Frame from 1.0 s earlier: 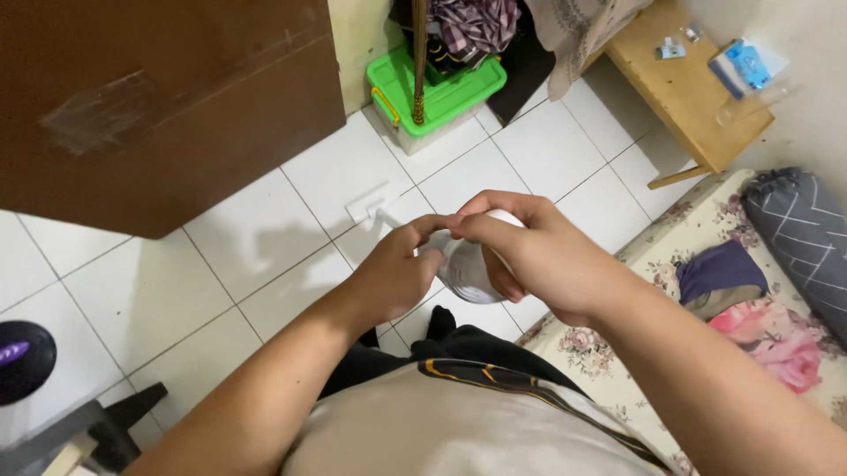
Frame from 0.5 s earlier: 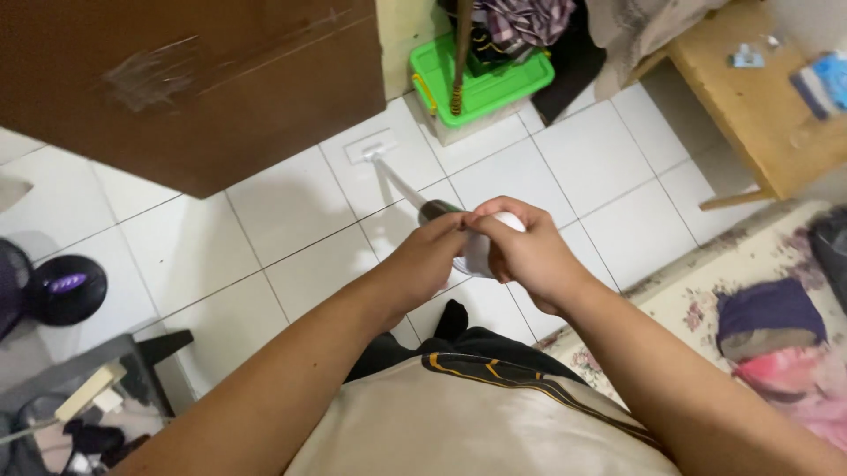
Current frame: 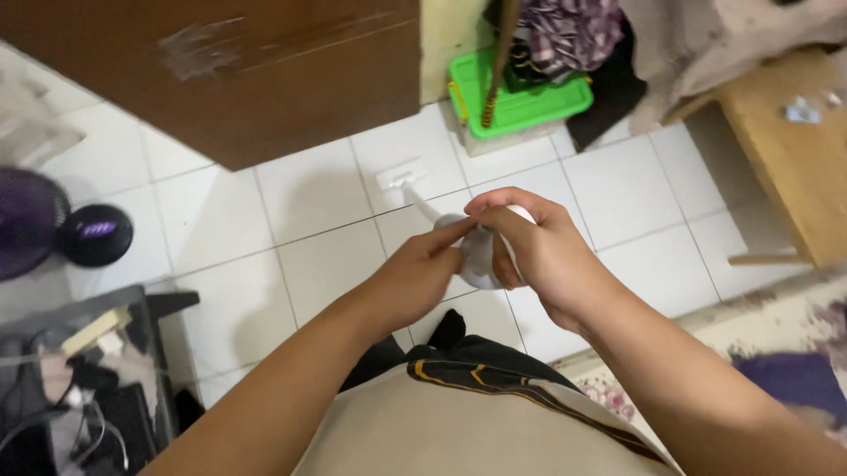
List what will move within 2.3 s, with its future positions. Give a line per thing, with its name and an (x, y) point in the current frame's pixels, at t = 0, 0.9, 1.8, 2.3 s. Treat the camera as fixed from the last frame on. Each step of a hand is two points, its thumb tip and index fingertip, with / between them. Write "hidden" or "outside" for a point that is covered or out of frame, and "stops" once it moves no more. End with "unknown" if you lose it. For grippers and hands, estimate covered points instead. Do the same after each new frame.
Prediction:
white stick vacuum cleaner: (457, 230) (407, 224) (312, 287) (255, 296)
left hand: (459, 255)/(482, 222) (464, 321)/(452, 233) (336, 353)/(353, 257) (290, 345)/(287, 265)
right hand: (482, 212)/(469, 217) (434, 221)/(432, 232) (317, 246)/(317, 255) (230, 259)/(238, 268)

